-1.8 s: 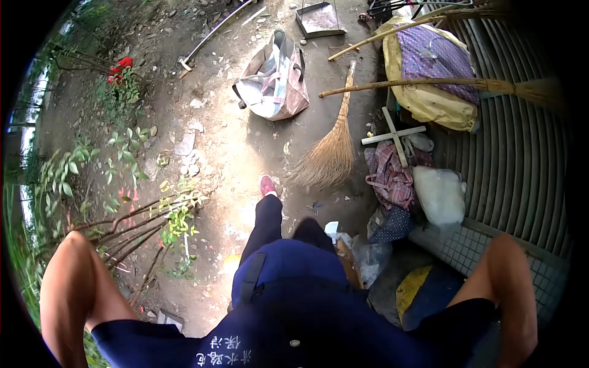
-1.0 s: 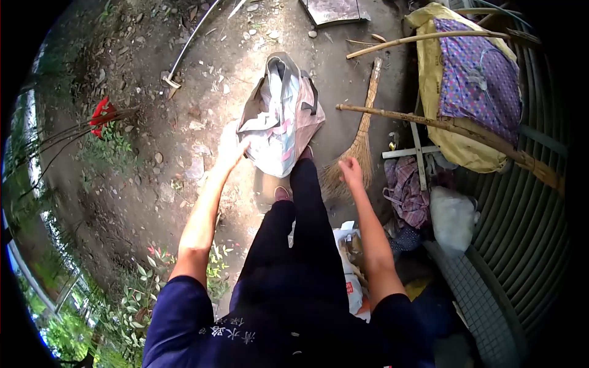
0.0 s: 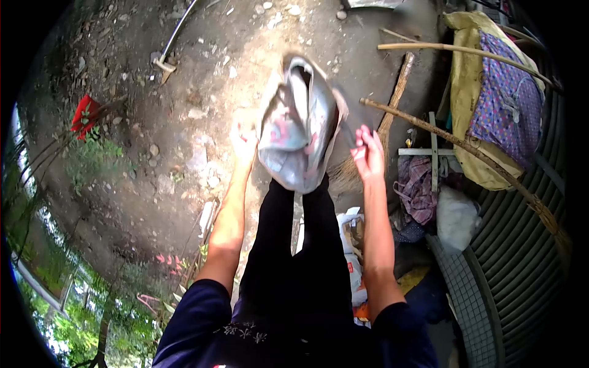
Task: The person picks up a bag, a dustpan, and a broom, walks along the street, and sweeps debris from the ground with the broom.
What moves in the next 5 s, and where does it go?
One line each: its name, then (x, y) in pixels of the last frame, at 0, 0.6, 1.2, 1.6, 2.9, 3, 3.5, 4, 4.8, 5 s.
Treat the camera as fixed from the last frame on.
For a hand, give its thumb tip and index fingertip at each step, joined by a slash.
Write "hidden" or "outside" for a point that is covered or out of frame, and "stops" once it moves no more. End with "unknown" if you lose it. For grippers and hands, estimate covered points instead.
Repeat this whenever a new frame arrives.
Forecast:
beige tote bag with black handles: (298, 124) (356, 128) (517, 184) (567, 174) (487, 218) (490, 218) (487, 191) (540, 140) hidden hidden
metal dustpan with red grip: (373, 3) (373, 3) (373, 3) (373, 3) (373, 3) outside outside outside outside outside
left hand: (258, 136)/(240, 123) (282, 211)/(282, 197) (440, 118)/(430, 101) unknown
right hand: (363, 135)/(362, 126) (435, 234)/(427, 223) unknown

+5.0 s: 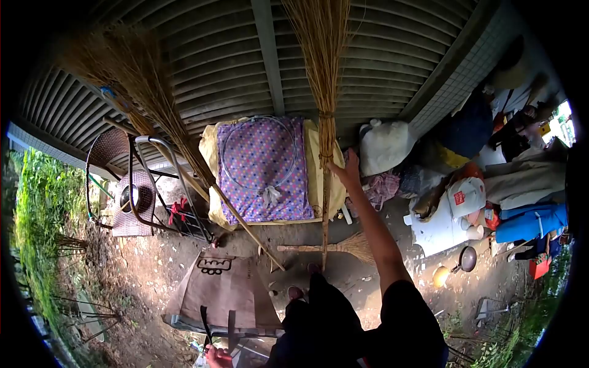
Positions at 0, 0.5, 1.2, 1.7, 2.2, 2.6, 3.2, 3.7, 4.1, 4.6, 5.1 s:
beige tote bag with black handles: (221, 294) (246, 305) (268, 307) (371, 312) (448, 283) (483, 267) (520, 252) (524, 233) (533, 209) (538, 228) (536, 240)
metal dustpan with red grip: (253, 352) hidden hidden (277, 301) (347, 289) (393, 276) (453, 250) (471, 233) (487, 210) (500, 225) (499, 242)
long straw broom with wooden handle: (327, 124) (326, 131) (469, 336) hidden hidden (512, 358) (519, 338) (520, 323) (506, 324) (502, 336) (512, 326)
left hand: (209, 345)/(211, 343) (225, 340)/(228, 340) (219, 345)/(230, 351) (331, 331)/(341, 335) (422, 288)/(426, 295) (476, 259)/(478, 265) (524, 249)/(524, 251) (530, 224)/(530, 225) (538, 204)/(538, 204) (544, 223)/(544, 222) (542, 236)/(543, 234)
right hand: (329, 165)/(347, 149) (323, 164)/(328, 154) (433, 345)/(445, 331) outside outside (504, 353)/(506, 359) (512, 332)/(512, 340) (512, 322)/(512, 327) (498, 321)/(497, 327) (495, 333)/(493, 340) (505, 324)/(503, 330)

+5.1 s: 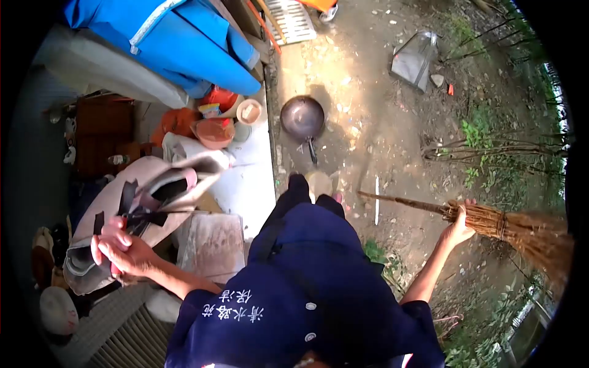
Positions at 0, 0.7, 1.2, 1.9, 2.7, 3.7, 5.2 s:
beige tote bag with black handles: (138, 216) (120, 206) (119, 209) (152, 122) outside hidden hidden
metal dustpan with red grip: (212, 247) (177, 213) (170, 220) (207, 159) outside hidden hidden
long straw broom with wooden handle: (488, 221) (473, 146) (468, 146) (488, 203) (532, 64) hidden hidden
left hand: (104, 246)/(97, 238) (88, 234)/(86, 233) (88, 242)/(87, 242) (112, 149)/(114, 145) outside unknown
right hand: (462, 207)/(477, 205) (442, 145)/(458, 140) (437, 146)/(453, 141) (465, 188)/(477, 189) (507, 50)/(515, 52) unknown

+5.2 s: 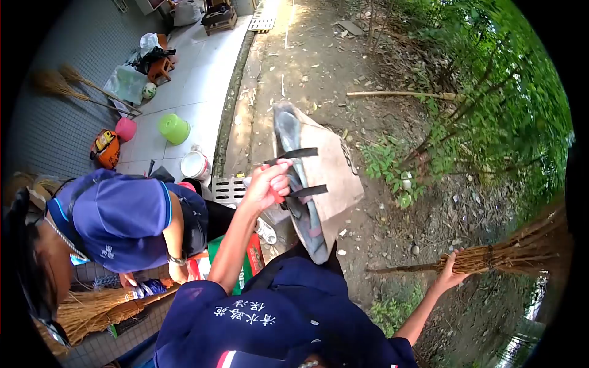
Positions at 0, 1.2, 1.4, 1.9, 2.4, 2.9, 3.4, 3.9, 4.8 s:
beige tote bag with black handles: (315, 177) (238, 93) (238, 83) (247, 48) (254, 12) outside outside outside outside
metal dustpan with red grip: hidden hidden hidden hidden (242, 6) outside outside outside outside
long straw broom with wooden handle: (479, 259) outside outside outside outside outside outside outside outside
left hand: (285, 165)/(289, 164) (206, 99)/(207, 101) (209, 87)/(209, 90) (221, 47)/(219, 48) (234, 11)/(233, 12) outside outside outside outside
right hand: (456, 256)/(471, 253) outside outside outside outside outside outside outside outside

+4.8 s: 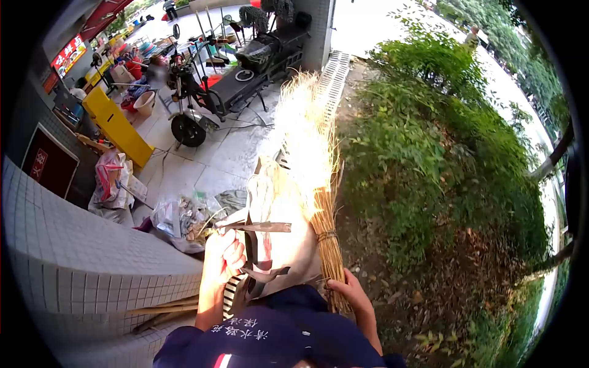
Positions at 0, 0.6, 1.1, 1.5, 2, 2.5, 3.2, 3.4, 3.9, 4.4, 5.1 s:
beige tote bag with black handles: (281, 230) (303, 79) (333, 40) (346, 28) (360, 20) (372, 19) (369, 13) (369, 11) (362, 11) (361, 11) outside
metal dustpan with red grip: (235, 224) (274, 70) (314, 34) (331, 24) (350, 15) (363, 15) hidden hidden hidden hidden hidden
long straw broom with wooden handle: (326, 230) (333, 110) (353, 68) (359, 45) (377, 33) (384, 26) (387, 27) (389, 26) (379, 18) (373, 10) outside
left hand: (231, 231)/(234, 239) (285, 77)/(287, 80) (312, 37)/(314, 38) (335, 27)/(337, 28) (355, 18)/(356, 19) (365, 16)/(365, 17) (364, 9)/(365, 10) (359, 6)/(360, 7) (355, 7)/(355, 8) (353, 6)/(355, 8) outside
right hand: (331, 279)/(333, 271) (335, 129)/(336, 135) (352, 76)/(352, 81) (356, 50)/(358, 54) (371, 35)/(374, 38) (382, 28)/(382, 30) (386, 28)/(386, 30) (388, 27)/(388, 28) (382, 19)/(381, 21) (378, 11)/(377, 13) outside/(362, 2)

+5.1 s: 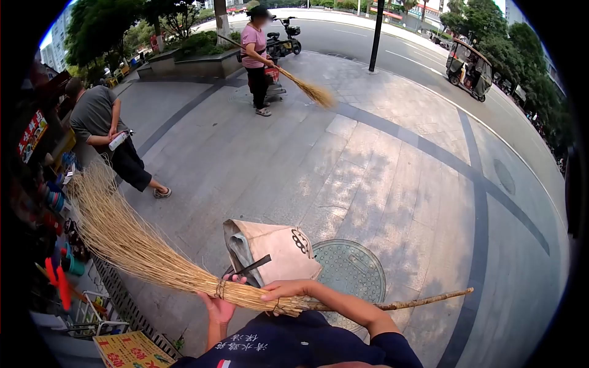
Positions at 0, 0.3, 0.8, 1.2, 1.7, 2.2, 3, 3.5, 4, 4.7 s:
beige tote bag with black handles: (271, 253) (278, 204) (284, 132) (292, 98) (302, 83) (319, 73) (341, 75) (355, 71) (367, 59) (361, 53)
metal dustpan with red grip: hidden hidden (280, 153) hidden hidden hidden hidden hidden hidden (369, 58)
long straw broom with wooden handle: (230, 292) (250, 222) (269, 139) (280, 108) (290, 86) (313, 76) (339, 78) (358, 74) (367, 59) (367, 55)
left hand: (202, 290)/(230, 277) (220, 216)/(239, 210) (244, 130)/(253, 132) (258, 102)/(268, 103) (273, 79)/(282, 83) (299, 68)/(303, 73) (332, 72)/(332, 78) (351, 68)/(349, 73) (360, 57)/(361, 60) (360, 55)/(360, 56)
right hand: (263, 296)/(261, 302) (317, 179)/(315, 171) (429, 35)/(434, 24) (391, 31)/(394, 23) (366, 22)/(367, 16) (342, 7)/(340, 2) (344, 9)/(341, 4) (393, 43)/(392, 39) (387, 62)/(385, 67) (389, 53)/(388, 54)

